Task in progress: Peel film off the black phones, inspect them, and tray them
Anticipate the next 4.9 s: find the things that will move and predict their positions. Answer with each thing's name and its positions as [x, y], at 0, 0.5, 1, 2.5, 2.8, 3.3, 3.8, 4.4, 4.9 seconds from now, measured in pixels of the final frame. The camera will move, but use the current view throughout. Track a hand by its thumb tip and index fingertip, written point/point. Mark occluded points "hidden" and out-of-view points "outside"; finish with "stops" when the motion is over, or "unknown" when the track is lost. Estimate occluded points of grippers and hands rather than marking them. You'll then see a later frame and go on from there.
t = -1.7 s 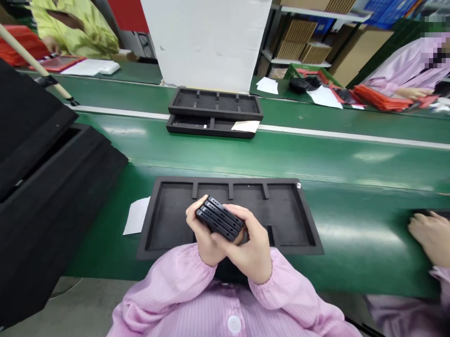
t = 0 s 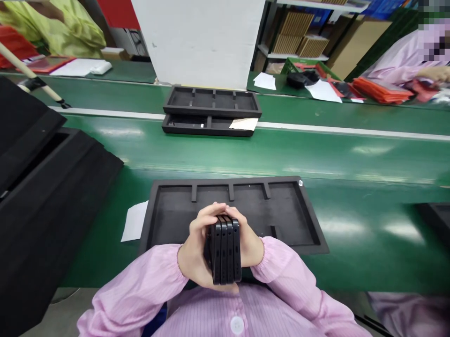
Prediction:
black phone: [217, 251] [216, 248] [216, 243] [216, 234] [217, 238] [222, 246] [223, 245] [220, 241] [222, 247]
black phone: [224, 251] [223, 248] [222, 242] [223, 234] [224, 238] [228, 246] [230, 245] [227, 241] [228, 247]
black phone: [230, 250] [229, 247] [228, 241] [228, 233] [230, 237] [234, 245] [236, 244] [233, 240] [234, 246]
black phone: [237, 250] [235, 246] [234, 240] [234, 232] [236, 236] [241, 244] [242, 243] [239, 239] [241, 245]
left hand: [238, 307]/[220, 216] [243, 288]/[220, 200] [244, 282]/[228, 212] [243, 272]/[227, 204] [246, 277]/[228, 208] [250, 285]/[233, 215] [251, 286]/[234, 215] [248, 277]/[233, 211] [251, 286]/[235, 217]
right hand: [211, 267]/[227, 209] [213, 263]/[225, 210] [212, 257]/[223, 206] [211, 257]/[222, 203] [210, 259]/[223, 206] [214, 264]/[225, 212] [216, 263]/[227, 211] [213, 260]/[227, 208] [213, 264]/[226, 213]

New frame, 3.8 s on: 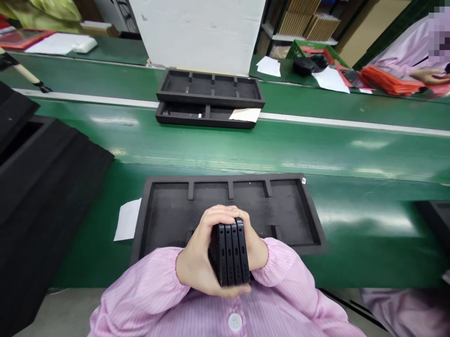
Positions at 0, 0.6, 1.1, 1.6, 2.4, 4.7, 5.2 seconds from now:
black phone: [223, 255] [220, 249] [221, 256] [222, 269] [222, 264] hidden [211, 227]
black phone: [230, 255] [226, 249] [227, 255] [228, 266] [228, 260] hidden [217, 225]
black phone: [237, 254] [233, 248] [234, 255] [235, 266] [235, 260] hidden [223, 226]
black phone: [243, 252] [240, 246] [242, 254] [244, 266] [243, 261] [214, 230] [230, 228]
left hand: [252, 300]/[236, 222] [250, 291]/[234, 218] [253, 301]/[236, 225] [254, 309]/[241, 230] [253, 309]/[238, 226] unknown
right hand: [214, 271]/[227, 216] [211, 265]/[227, 212] [212, 270]/[226, 218] [214, 274]/[227, 230] [214, 275]/[227, 225] [204, 228]/[219, 197] [213, 235]/[226, 191]

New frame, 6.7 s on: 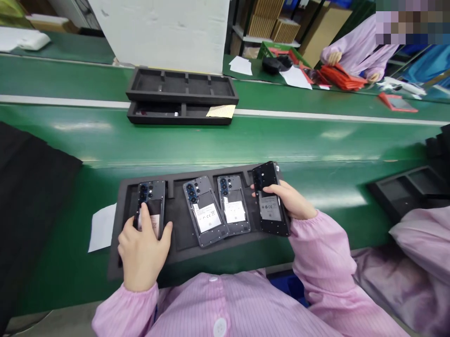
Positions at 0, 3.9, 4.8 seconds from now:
black foam tray: [202, 219] [182, 201] [186, 202]
black phone: [150, 210] [144, 217] [144, 217]
black phone: [270, 198] [260, 195] [260, 195]
left hand: [167, 220]/[141, 205] [120, 239]/[108, 241] [119, 234]/[122, 236]

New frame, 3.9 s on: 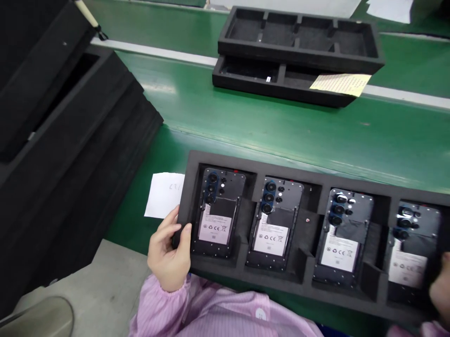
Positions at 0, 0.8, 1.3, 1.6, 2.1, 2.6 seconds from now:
black foam tray: [309, 236] [310, 230] [306, 232] [304, 229] [297, 227] [296, 227]
left hand: [189, 225]/[182, 227] [190, 219]/[191, 223] [190, 218]/[191, 223] [190, 219]/[191, 225] [190, 218]/[187, 226] [191, 222]/[185, 233]

